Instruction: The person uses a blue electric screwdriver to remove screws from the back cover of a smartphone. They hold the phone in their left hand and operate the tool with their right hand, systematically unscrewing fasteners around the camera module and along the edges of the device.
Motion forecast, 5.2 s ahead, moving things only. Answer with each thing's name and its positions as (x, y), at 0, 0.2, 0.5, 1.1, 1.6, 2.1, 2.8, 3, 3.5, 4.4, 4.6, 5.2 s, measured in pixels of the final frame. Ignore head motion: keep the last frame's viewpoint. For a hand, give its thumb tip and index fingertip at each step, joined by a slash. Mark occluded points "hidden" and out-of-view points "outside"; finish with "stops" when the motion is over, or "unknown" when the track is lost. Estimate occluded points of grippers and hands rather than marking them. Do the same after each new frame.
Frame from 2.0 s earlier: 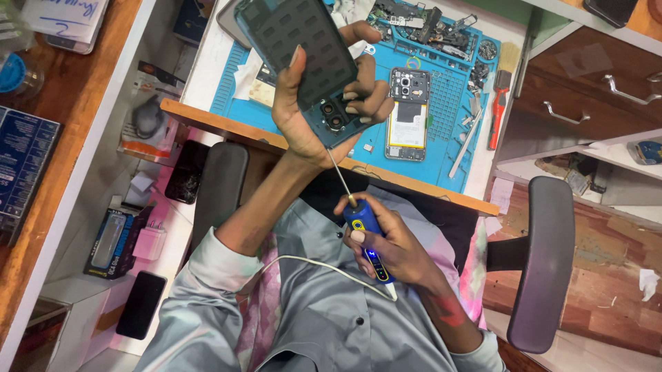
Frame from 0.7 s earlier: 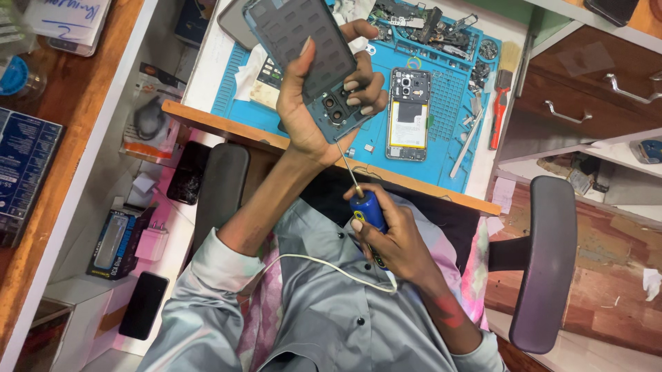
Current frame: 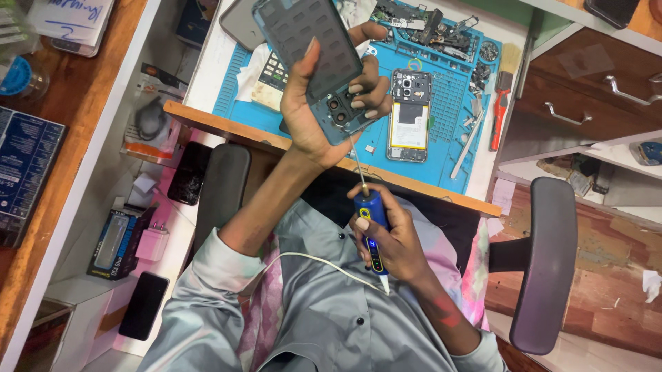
dark teal phone back cover: (316, 56) (312, 57) (311, 57) (320, 60) (331, 61) (339, 59) (365, 70) (364, 71) (365, 70) (343, 68) (330, 65) (325, 65)
blue electric screwdriver: (372, 227) (371, 226) (374, 225) (383, 219) (388, 217) (397, 210) (398, 206) (398, 204) (396, 210) (408, 211) (379, 224) (376, 222)
left hand: (307, 41)/(379, 41) (303, 46)/(373, 41) (303, 42)/(372, 37) (307, 46)/(377, 43) (320, 34)/(390, 52) (332, 42)/(385, 22) (372, 62)/(409, 74) (370, 63)/(402, 73) (374, 63)/(408, 75) (358, 54)/(388, 62) (323, 38)/(375, 49) (317, 38)/(363, 56)
right hand: (358, 220)/(352, 195) (355, 218)/(350, 196) (359, 219)/(354, 197) (370, 209)/(367, 184) (376, 209)/(374, 182) (379, 203)/(378, 182) (380, 194)/(383, 175) (382, 193)/(384, 173) (387, 203)/(382, 177) (387, 208)/(388, 178) (364, 228)/(357, 199) (359, 225)/(356, 200)

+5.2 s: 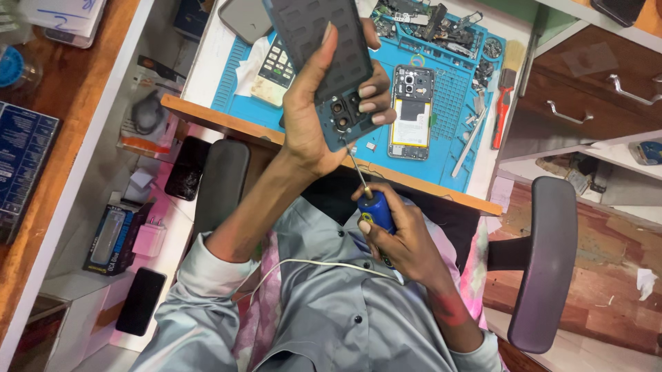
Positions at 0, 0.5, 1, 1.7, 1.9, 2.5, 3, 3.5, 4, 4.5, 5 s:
dark teal phone back cover: (328, 60) (324, 58) (318, 57) (304, 60) (304, 63) (329, 107) (340, 120) (339, 125) (340, 135) (326, 128) (327, 121)
blue electric screwdriver: (378, 220) (378, 220) (378, 220) (381, 220) (385, 217) (395, 214) (410, 211) (407, 210) (406, 209) (412, 207) (404, 210)
left hand: (321, 32)/(367, 51) (322, 32)/(365, 55) (317, 35)/(358, 55) (306, 45)/(342, 58) (308, 45)/(342, 57) (402, 128)/(384, 53) (420, 132)/(432, 80) (418, 129)/(428, 86) (416, 129)/(425, 83) (409, 121)/(414, 68) (406, 123)/(414, 71)
right hand: (360, 223)/(357, 198) (361, 225)/(354, 202) (358, 223)/(354, 200) (362, 215)/(360, 194) (366, 210)/(365, 189) (383, 198)/(381, 176) (398, 198)/(394, 176) (393, 199)/(393, 179) (390, 196)/(395, 174) (395, 192)/(399, 174) (389, 199)/(388, 179)

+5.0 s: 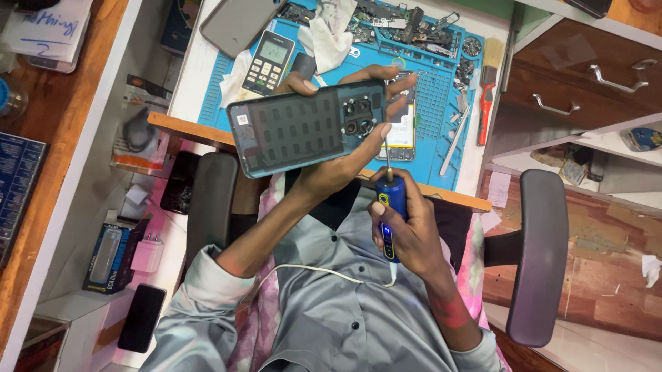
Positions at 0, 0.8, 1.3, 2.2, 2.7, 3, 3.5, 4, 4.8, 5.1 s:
dark teal phone back cover: (307, 128) (304, 129) (308, 108) (305, 87) stops
left hand: (385, 126)/(388, 75) (383, 124)/(387, 82) (374, 108)/(382, 73) (315, 79)/(346, 85) (311, 75)/(342, 80) (313, 77)/(342, 83) (313, 76)/(341, 81) stops

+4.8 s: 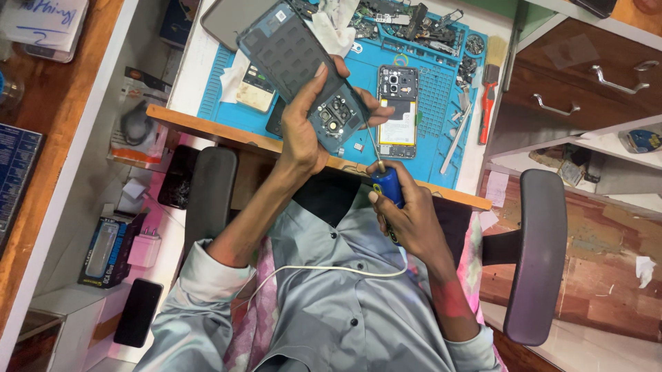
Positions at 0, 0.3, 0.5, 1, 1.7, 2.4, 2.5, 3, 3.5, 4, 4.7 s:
dark teal phone back cover: (303, 77) (303, 77) (301, 77) (303, 73) (387, 113) (360, 136) (367, 135) (336, 46) (459, 107) (357, 70) (321, 53)
blue electric screwdriver: (388, 198) (386, 198) (390, 201) (397, 200) (398, 219) (399, 251) (404, 246) (415, 234) (460, 172) (536, 183) (375, 233)
left hand: (314, 68)/(342, 74) (315, 68)/(343, 71) (315, 70)/(341, 72) (320, 61)/(346, 64) (399, 141)/(415, 144) (387, 159)/(398, 146) (395, 158)/(407, 150) (377, 84)/(380, 69) (444, 139)/(463, 97) (361, 56)/outside (263, 1)/(345, 9)
right hand: (370, 193)/(370, 174) (369, 194)/(366, 174) (370, 190)/(369, 171) (377, 196)/(379, 172) (407, 175)/(384, 173) (393, 198)/(377, 196) (404, 201)/(380, 206) (431, 190)/(414, 200) (464, 118)/(465, 128) (545, 143)/(583, 138) (360, 228)/(353, 184)

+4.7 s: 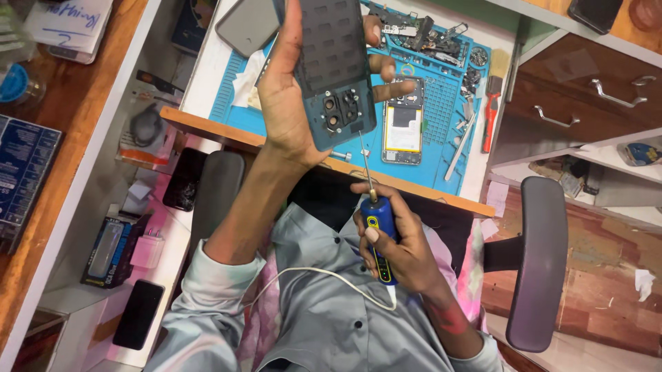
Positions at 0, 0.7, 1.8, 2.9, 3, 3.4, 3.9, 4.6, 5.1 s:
dark teal phone back cover: (333, 60) (321, 58) (323, 61) (330, 63) (329, 62) (343, 68) (333, 69) (345, 70) (349, 71)
blue electric screwdriver: (380, 236) (380, 244) (375, 247) (382, 234) (383, 234) (387, 228) (385, 230) (388, 223) (388, 222)
left hand: (280, 11)/(358, 19) (299, 24)/(356, 36) (302, 50)/(352, 60) (310, 48)/(366, 36) (308, 50)/(367, 27) (328, 58)/(384, 37) (321, 61)/(372, 44) (341, 72)/(385, 52) (347, 72)/(395, 46)
right hand: (365, 230)/(359, 188) (368, 249)/(352, 196) (363, 243)/(346, 201) (365, 228)/(358, 185) (365, 229)/(357, 186) (370, 220)/(365, 177) (368, 220)/(363, 179) (371, 216)/(373, 177) (369, 211)/(372, 169)

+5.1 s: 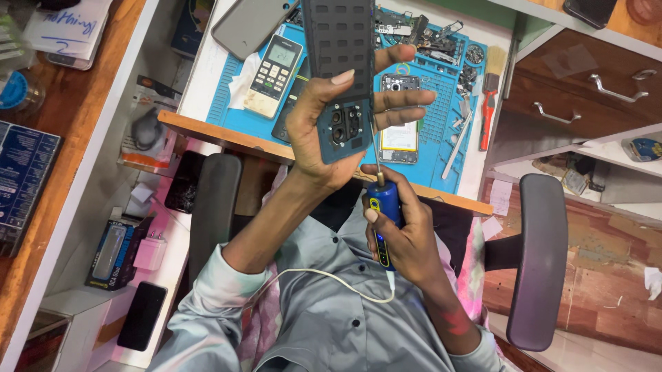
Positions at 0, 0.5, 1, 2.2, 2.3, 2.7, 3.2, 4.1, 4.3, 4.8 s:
dark teal phone back cover: (341, 72) (334, 77) (331, 75) (345, 74) (341, 72) (319, 65) (304, 63) (322, 70) (324, 70) (340, 75)
left hand: (339, 73)/(387, 47) (335, 82)/(383, 60) (329, 81)/(377, 60) (342, 62)/(399, 55) (337, 62)/(392, 53) (314, 54)/(369, 44) (297, 42)/(347, 30) (313, 58)/(358, 53) (317, 61)/(363, 56) (335, 64)/(382, 54)
right hand: (366, 210)/(368, 169) (362, 206)/(367, 168) (362, 214)/(363, 175) (364, 211)/(370, 170) (363, 211)/(368, 173) (357, 218)/(356, 185) (368, 223)/(364, 185) (359, 224)/(356, 187) (358, 223)/(357, 186) (366, 213)/(366, 171)

